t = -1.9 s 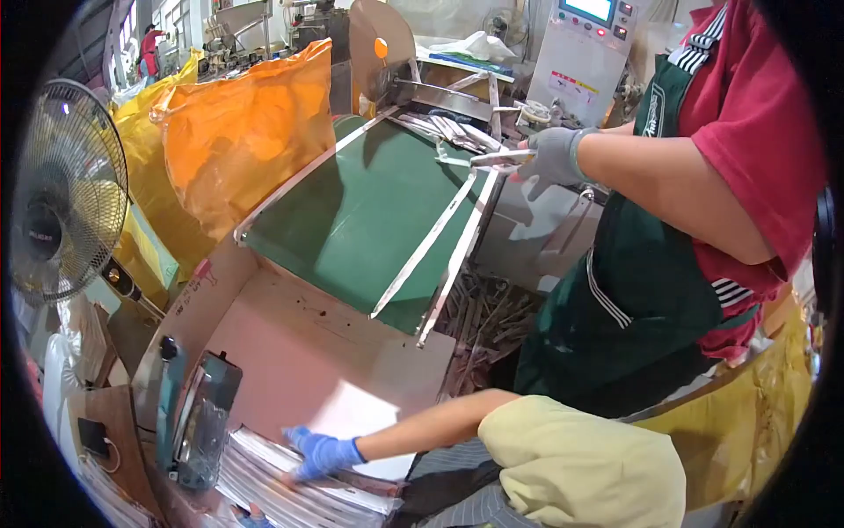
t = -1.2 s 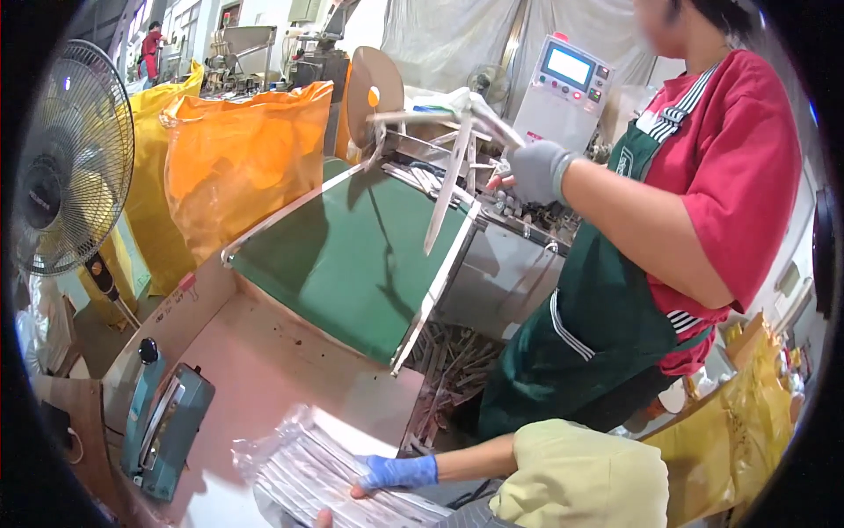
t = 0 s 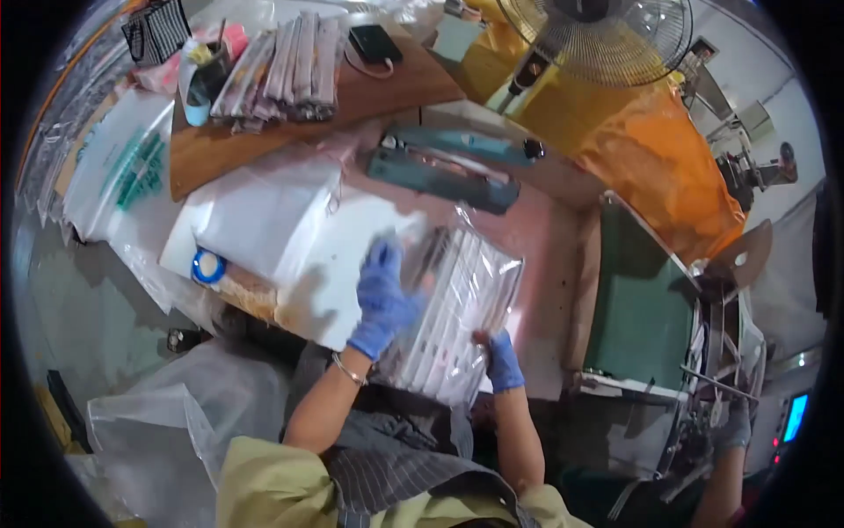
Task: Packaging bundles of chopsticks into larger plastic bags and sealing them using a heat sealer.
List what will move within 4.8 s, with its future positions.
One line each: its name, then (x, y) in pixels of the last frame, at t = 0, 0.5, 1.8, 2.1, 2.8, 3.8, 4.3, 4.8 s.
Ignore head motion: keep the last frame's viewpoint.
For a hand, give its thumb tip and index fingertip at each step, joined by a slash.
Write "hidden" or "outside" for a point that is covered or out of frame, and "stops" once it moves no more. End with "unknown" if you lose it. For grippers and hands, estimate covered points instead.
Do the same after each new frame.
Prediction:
clear pack of wrapped chopsticks: (448, 314) (296, 310) hidden hidden hidden hidden hidden hidden
large clear plastic bag: (185, 422) (185, 422) (181, 369) (255, 321) hidden hidden hidden hidden
left hand: (428, 277)/(404, 240) (168, 469)/(156, 469) (61, 378)/(53, 374) (152, 320)/(133, 302) (536, 295)/(547, 267) (543, 274)/(544, 258) (546, 276)/(545, 263) (558, 284)/(564, 272)
right hand: (481, 330)/(478, 327) (355, 406)/(354, 319) (197, 412)/(197, 400) (371, 307)/(391, 276) (687, 359)/(703, 369) (696, 380)/(701, 397) (699, 357)/(701, 371) (686, 342)/(695, 344)

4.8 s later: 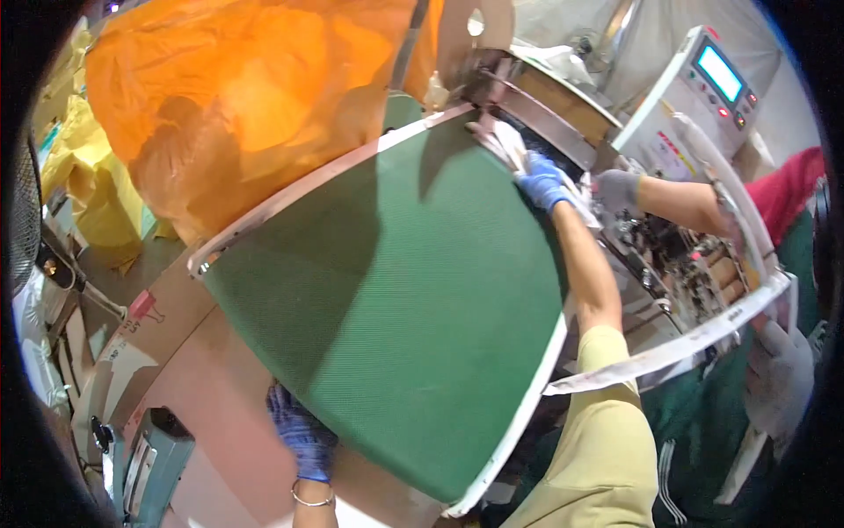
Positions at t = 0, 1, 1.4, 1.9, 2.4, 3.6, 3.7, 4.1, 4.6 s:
bundle of paper-wrapped chopsticks: (521, 156) (489, 218) stops
twisted strip of wrapped chopsticks: hidden (542, 169) (325, 450) (387, 356) (376, 359) (381, 367) (380, 370) (380, 345) (388, 353)
crumpled strip of wrapped chopsticks: hidden (512, 273) (512, 273) (512, 273) (512, 273) (512, 273) (512, 273) (512, 273) (417, 315)
left hand: (312, 395)/(299, 376) (306, 400)/(289, 384) (337, 435)/(258, 374) (417, 360)/(354, 306) (391, 347)/(323, 296) (402, 361)/(321, 307) (401, 359)/(324, 305) (402, 341)/(338, 285) (409, 333)/(349, 286)
right hand: (517, 173)/(528, 158) (553, 192)/(560, 190) (438, 354)/(430, 341) (416, 127)/(398, 107) (406, 147)/(423, 148) (548, 168)/(561, 170) (542, 169)/(550, 166) (524, 190)/(530, 156) (448, 326)/(454, 320)

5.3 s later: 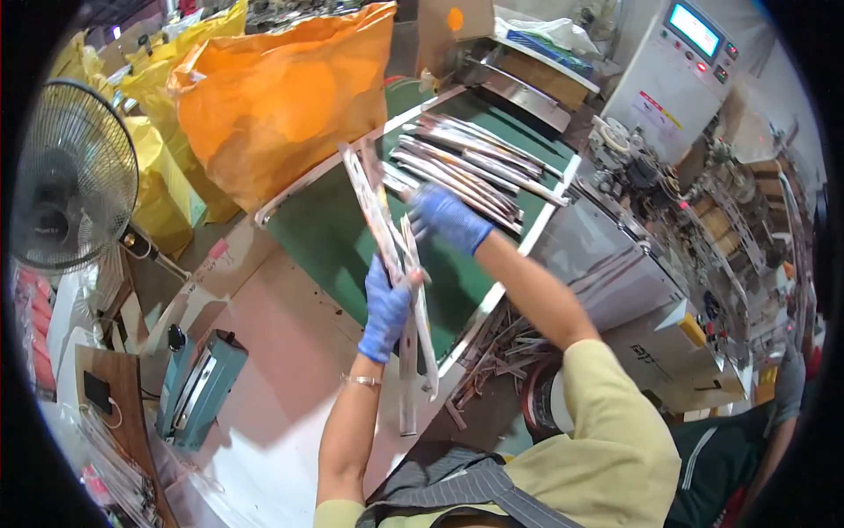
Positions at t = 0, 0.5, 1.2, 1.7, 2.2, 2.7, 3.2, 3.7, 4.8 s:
twisted strip of wrapped chopsticks: (398, 280) (472, 260) (449, 316) (406, 321) (399, 317) (373, 333) (423, 360) (576, 379) hidden
crumpled strip of wrapped chopsticks: (396, 251) (399, 308) (427, 313) (391, 318) (385, 318) (357, 337) (408, 359) (572, 365) hidden
left hand: (428, 274)/(411, 246) (410, 315)/(419, 285) (415, 277)/(433, 254) (402, 292)/(412, 272) (408, 308)/(402, 267) (365, 314)/(368, 266) (393, 320)/(405, 290) (443, 370)/(438, 346) (342, 345)/(329, 327)
right hand: (413, 189)/(411, 197) (471, 269)/(463, 264) (468, 418)/(452, 404) (701, 321)/(742, 324) (580, 288)/(564, 273) (442, 417)/(422, 395) (479, 434)/(457, 415) (577, 383)/(567, 377) (502, 144)/(507, 138)

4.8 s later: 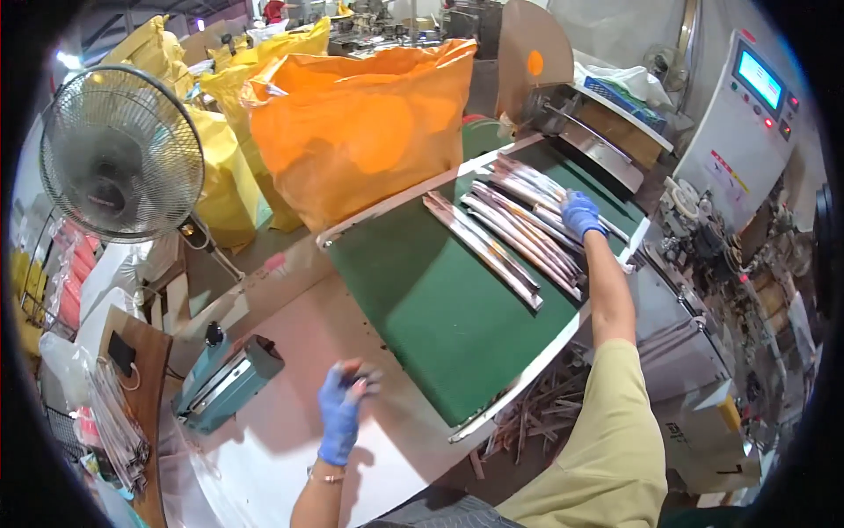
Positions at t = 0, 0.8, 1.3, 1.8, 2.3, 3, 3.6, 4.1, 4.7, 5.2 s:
bundle of paper-wrapped chopsticks: (521, 227) (344, 278) (362, 375) (162, 400) (92, 400) hidden hidden hidden hidden hidden
left hand: (368, 380)/(360, 359) (378, 335)/(335, 293) (384, 422)/(343, 374) (181, 418)/(160, 401) (99, 412)/(82, 414) (248, 355)/(223, 342) (326, 420)/(305, 395) (316, 405)/(295, 379) (526, 290)/(521, 253) (543, 234)/(526, 210)
right hand: (565, 197)/(571, 192) (371, 331)/(366, 300) (371, 397)/(371, 367) (202, 463)/(182, 429) (242, 493)/(227, 471) (398, 449)/(395, 432) (565, 247)/(595, 228) (486, 324)/(518, 331) (473, 380)/(515, 361) (667, 263)/(699, 248)

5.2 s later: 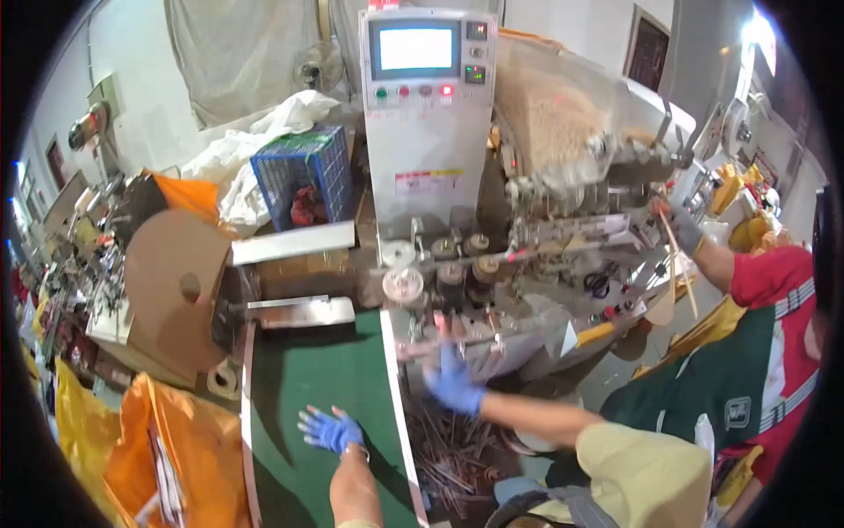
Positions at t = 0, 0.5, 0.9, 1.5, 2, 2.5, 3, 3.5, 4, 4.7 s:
right hand: (433, 369)/(449, 329) (413, 74)/(424, 40) (410, 70)/(425, 38) (448, 295)/(452, 259) (607, 274)/(580, 261) (420, 326)/(426, 293) (580, 357)/(589, 345) (583, 345)/(590, 330) (584, 345)/(589, 331) (583, 340)/(598, 325)

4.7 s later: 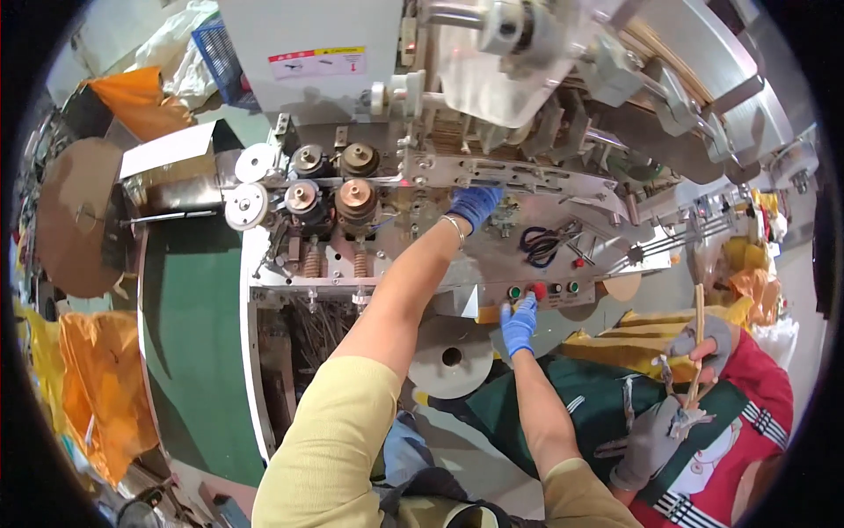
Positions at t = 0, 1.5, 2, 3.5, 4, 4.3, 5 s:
left hand: (498, 182)/(496, 177) (233, 451)/(217, 457) (236, 465)/(222, 470) (402, 503)/(404, 498) (453, 505)/(456, 501) outside outside
right hand: (506, 304)/(533, 292) (268, 238)/(267, 217) (245, 257)/(238, 240) (333, 502)/(327, 502) (334, 497)/(328, 500) (327, 505)/(318, 505) outside

